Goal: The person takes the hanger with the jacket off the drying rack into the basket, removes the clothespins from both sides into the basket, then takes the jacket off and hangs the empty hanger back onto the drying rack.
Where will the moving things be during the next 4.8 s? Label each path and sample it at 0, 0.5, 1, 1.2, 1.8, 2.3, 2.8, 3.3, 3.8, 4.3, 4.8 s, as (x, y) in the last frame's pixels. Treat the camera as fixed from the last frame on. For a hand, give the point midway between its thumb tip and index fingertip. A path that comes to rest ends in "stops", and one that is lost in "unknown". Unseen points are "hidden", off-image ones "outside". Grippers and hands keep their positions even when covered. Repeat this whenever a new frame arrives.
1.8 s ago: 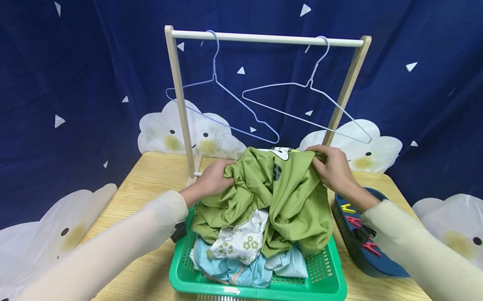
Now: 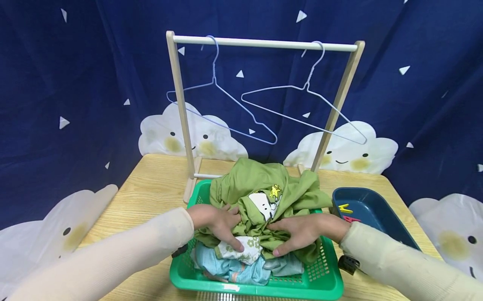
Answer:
green jacket with cartoon print: (264, 201) (266, 205) (264, 208) (265, 208) (262, 207) (264, 204) (264, 220) (263, 230) (262, 237) stops
right hand: (272, 239) (276, 222) (302, 169) (306, 175) (304, 178) (299, 175) (280, 190) (274, 220) (268, 228) (268, 229) (270, 235)

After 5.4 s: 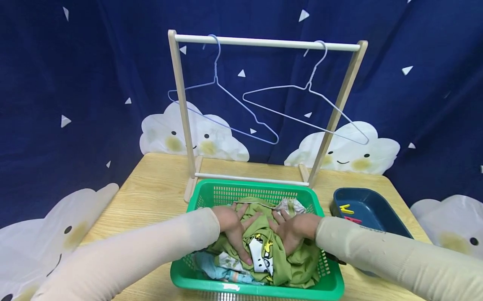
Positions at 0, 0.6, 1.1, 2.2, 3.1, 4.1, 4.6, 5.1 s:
left hand: (260, 236) (261, 237) (261, 237) (262, 237) (258, 219) (246, 236) (246, 243) (246, 246)

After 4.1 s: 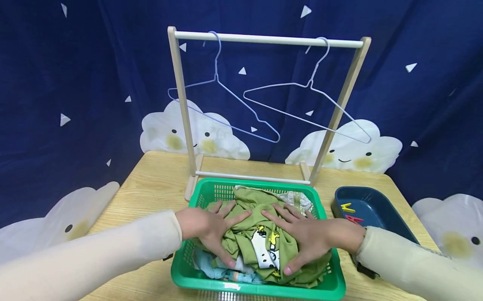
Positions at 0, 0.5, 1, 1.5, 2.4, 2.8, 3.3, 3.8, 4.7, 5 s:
left hand: (247, 235) (247, 242) (247, 245) (247, 245) (247, 245) (247, 245) (247, 244) (247, 241) (242, 215) (239, 206)
right hand: (273, 236) (269, 242) (275, 247) (274, 249) (275, 250) (275, 250) (273, 249) (271, 246) (281, 219) (291, 204)

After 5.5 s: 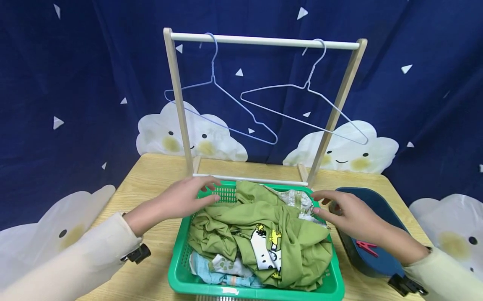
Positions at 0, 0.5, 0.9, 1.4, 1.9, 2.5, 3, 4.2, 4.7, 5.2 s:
green plastic laundry basket: (255, 243) (255, 243) (255, 243) (255, 243) (255, 243) (255, 244) (255, 240) (253, 217) (253, 209) (252, 204)
left hand: (223, 191) (202, 189) (194, 197) (190, 206) (190, 213) (191, 216) (192, 214) (194, 195) (196, 189) (196, 185)
right hand: (313, 204) (326, 215) (327, 222) (328, 228) (327, 229) (328, 231) (327, 225) (319, 206) (316, 198) (315, 194)

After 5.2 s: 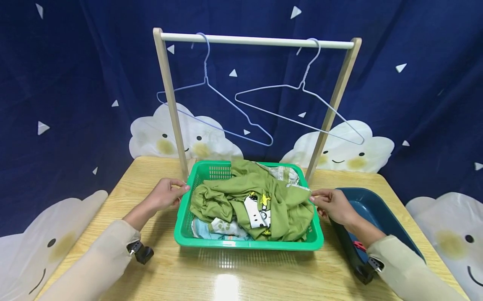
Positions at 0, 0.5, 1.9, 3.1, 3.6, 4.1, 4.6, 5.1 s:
left hand: (191, 188) (191, 186) (191, 186) (188, 191) (184, 193) stops
right hand: (312, 195) (311, 193) (311, 193) (355, 198) (388, 204) (395, 216) (395, 221) (393, 225)

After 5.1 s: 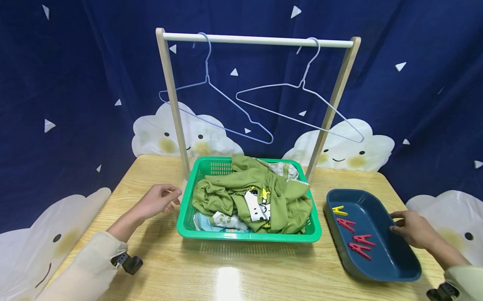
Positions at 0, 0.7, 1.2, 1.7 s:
dark blue tub of clothespins: (371, 234) (368, 238) (366, 243) hidden

